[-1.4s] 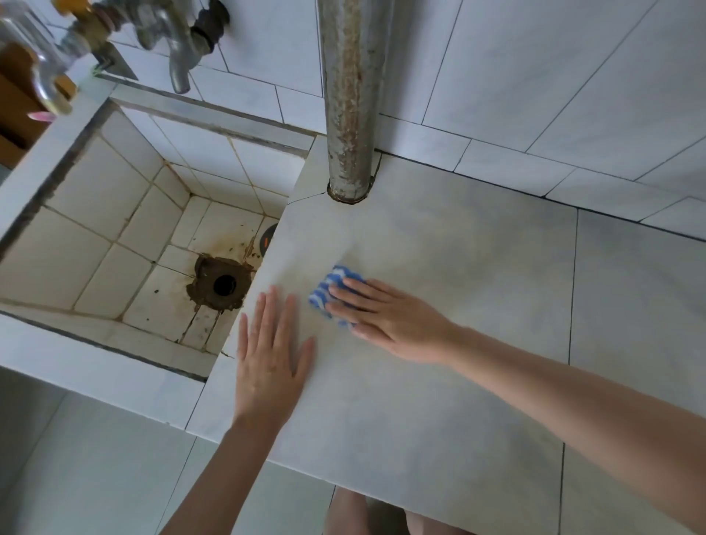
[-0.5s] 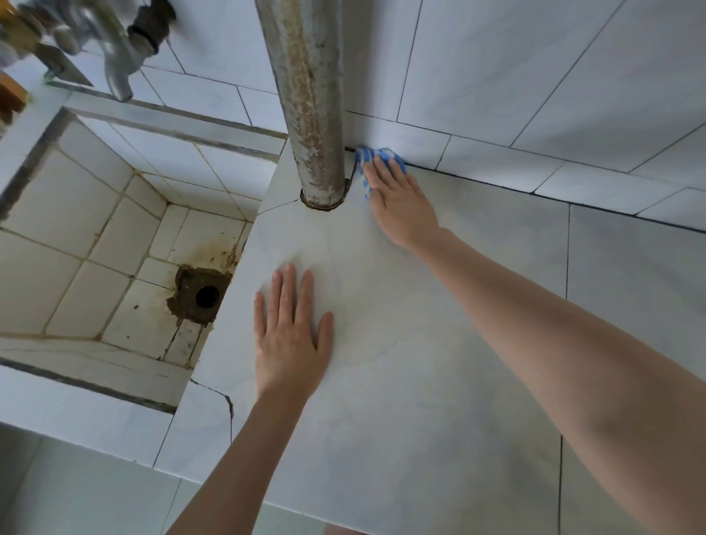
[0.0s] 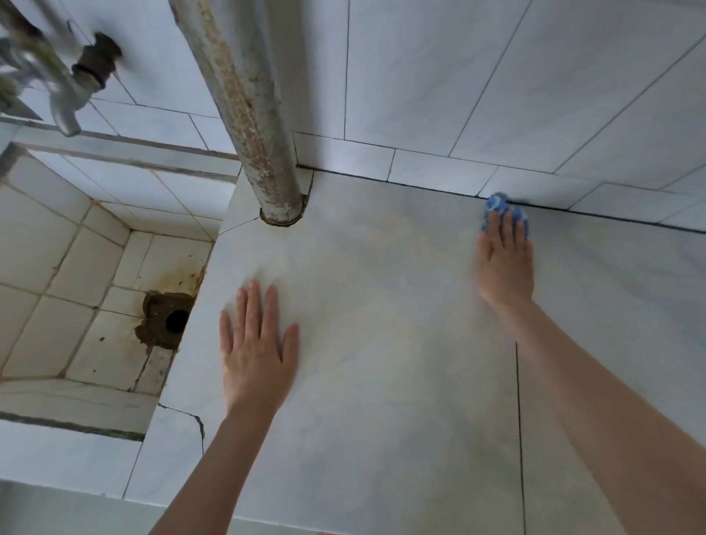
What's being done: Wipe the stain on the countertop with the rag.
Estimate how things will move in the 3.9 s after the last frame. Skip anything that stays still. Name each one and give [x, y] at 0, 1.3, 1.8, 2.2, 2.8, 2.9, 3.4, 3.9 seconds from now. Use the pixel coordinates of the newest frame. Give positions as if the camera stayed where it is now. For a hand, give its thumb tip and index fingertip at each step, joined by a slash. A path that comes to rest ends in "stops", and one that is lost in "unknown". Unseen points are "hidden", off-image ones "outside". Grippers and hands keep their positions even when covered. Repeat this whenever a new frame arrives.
blue and white striped rag: [504, 217] [331, 308] [362, 254] [369, 293] [352, 394] [377, 363] [329, 244] [374, 310]
left hand: [290, 324]/[265, 286] [282, 321]/[266, 286] [281, 321]/[265, 287] [280, 322]/[265, 288] [283, 323]/[266, 288] [277, 330]/[261, 292] [260, 339]/[239, 303] [255, 342]/[235, 306]
right hand: [486, 235]/[499, 210] [353, 335]/[326, 316] [353, 264]/[357, 237] [372, 293]/[360, 270] [357, 405]/[332, 379] [381, 364]/[360, 336] [315, 253]/[319, 231] [380, 317]/[364, 294]

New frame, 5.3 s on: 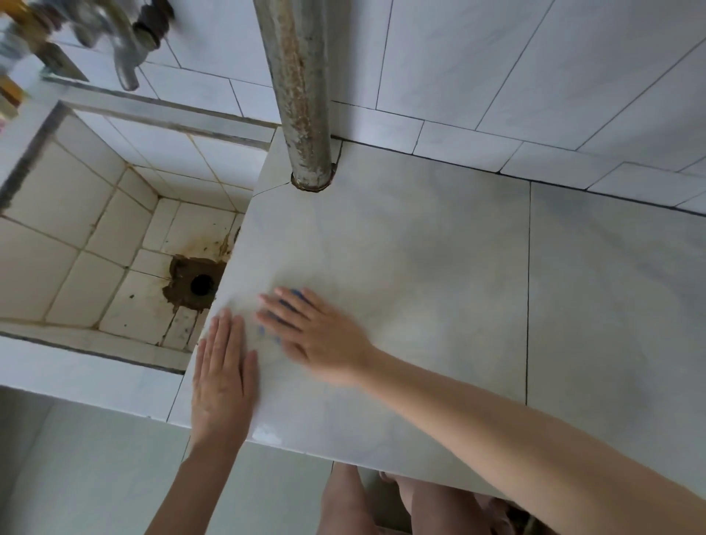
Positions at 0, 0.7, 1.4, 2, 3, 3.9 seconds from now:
blue and white striped rag: [285, 312] [486, 256] [530, 289] [415, 421] [495, 447] [611, 348]
left hand: [251, 349]/[232, 320] [348, 349]/[335, 311] [363, 357]/[345, 317] [358, 361]/[343, 321] [342, 379]/[323, 339] [414, 330]/[400, 291]
right hand: [287, 337]/[267, 313] [484, 268]/[481, 239] [530, 302]/[524, 268] [410, 446]/[402, 401] [482, 460]/[481, 419] [602, 354]/[610, 324]

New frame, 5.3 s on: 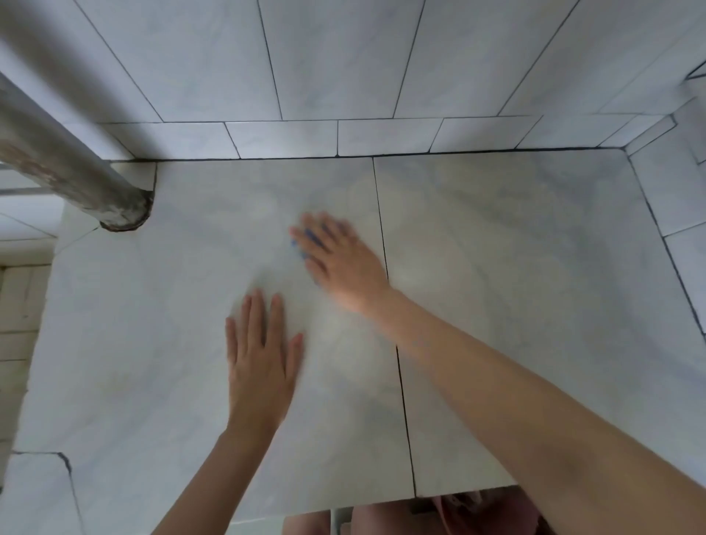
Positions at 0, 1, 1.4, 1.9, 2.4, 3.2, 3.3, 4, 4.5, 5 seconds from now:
blue and white striped rag: [316, 242] [327, 205] [344, 167] [489, 158] [589, 156] [648, 222] [657, 238] outside [640, 433] [571, 418]
left hand: [294, 333]/[271, 299] [322, 297]/[300, 265] [322, 298]/[301, 264] [334, 287]/[311, 258] [405, 259]/[389, 226] [406, 260]/[389, 226] [405, 264]/[388, 229] [423, 352]/[402, 308] [422, 383]/[400, 331] [418, 382]/[400, 333]
right hand: [315, 260]/[307, 243] [313, 240]/[310, 211] [331, 195]/[333, 162] [474, 177]/[477, 150] [568, 166]/[576, 146] [627, 231]/[643, 207] [632, 248]/[648, 224] [691, 403]/outside [606, 448]/[622, 410] [564, 426]/[563, 387]

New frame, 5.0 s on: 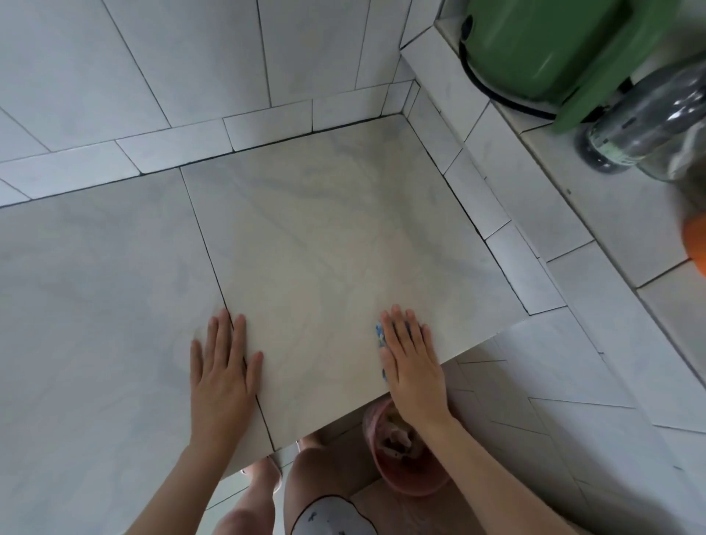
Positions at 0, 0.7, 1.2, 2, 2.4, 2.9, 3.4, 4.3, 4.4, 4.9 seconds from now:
blue and white striped rag: [395, 336] [321, 330] [398, 216] [287, 217] [381, 189] [237, 249] [332, 153] [374, 251] [312, 296] [451, 291]
left hand: [255, 352]/[235, 316] [249, 332]/[231, 298] [241, 317]/[225, 284] [239, 318]/[225, 285] [239, 317]/[225, 286] [239, 318]/[225, 287] [239, 318]/[225, 285] [239, 320]/[225, 288] [236, 326]/[224, 294] [218, 371]/[207, 334]
right hand: [388, 344]/[388, 315] [310, 349]/[301, 314] [386, 222]/[390, 202] [286, 228]/[279, 210] [374, 200]/[374, 170] [241, 266]/[223, 251] [323, 158]/[328, 137] [367, 262]/[368, 242] [307, 307]/[303, 279] [441, 302]/[450, 281]

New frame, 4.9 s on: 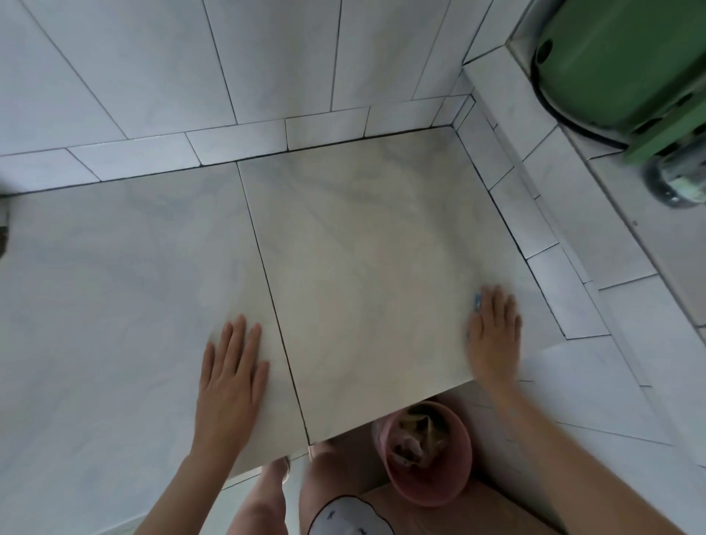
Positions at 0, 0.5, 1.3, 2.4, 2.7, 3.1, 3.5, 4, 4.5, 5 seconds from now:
blue and white striped rag: [489, 307] [352, 367] [272, 420] [424, 260] [273, 267] [374, 233] [254, 246] [405, 196] [229, 238] [410, 200]
left hand: [262, 362]/[253, 325] [235, 398]/[226, 359] [188, 403]/[177, 367] [137, 370]/[114, 343] [167, 336]/[148, 307] [176, 323]/[157, 296] [175, 322]/[156, 297] [176, 319]/[157, 295] [184, 298]/[160, 276] [185, 297]/[161, 276]
right hand: [479, 317]/[488, 297] [350, 380]/[341, 346] [264, 434]/[256, 397] [416, 266]/[431, 245] [265, 281]/[266, 257] [366, 242]/[371, 219] [251, 262]/[246, 240] [398, 201]/[409, 178] [227, 257]/[216, 239] [403, 207]/[412, 189]

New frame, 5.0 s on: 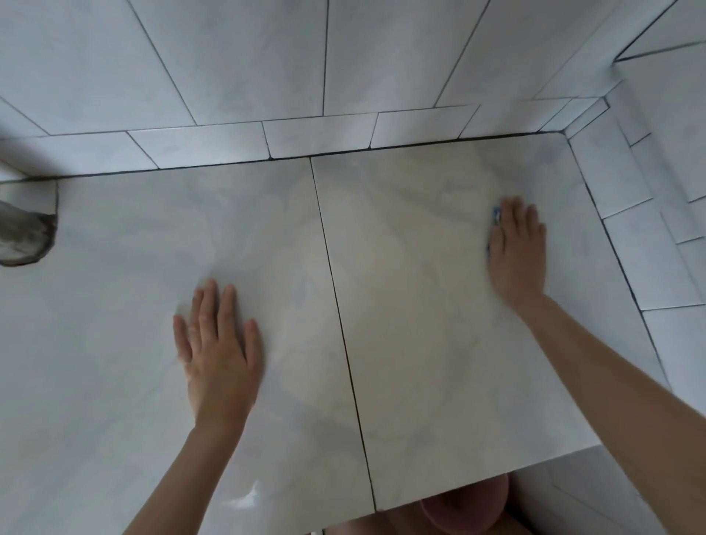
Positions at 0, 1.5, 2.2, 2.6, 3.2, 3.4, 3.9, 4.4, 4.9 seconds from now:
blue and white striped rag: [505, 222] [285, 240] [246, 294] [83, 489] [71, 324] [13, 457] outside [147, 390] [153, 411]
left hand: [246, 320]/[219, 290] [107, 404]/[86, 369] [54, 465]/[29, 428] [3, 505]/outside outside outside outside outside outside
right hand: [498, 231]/[508, 207] [269, 258]/[275, 229] [239, 306]/[239, 278] [79, 528]/[40, 502] [58, 352]/[58, 317] [17, 487]/outside outside [148, 410]/[134, 377] [140, 438]/[142, 392]

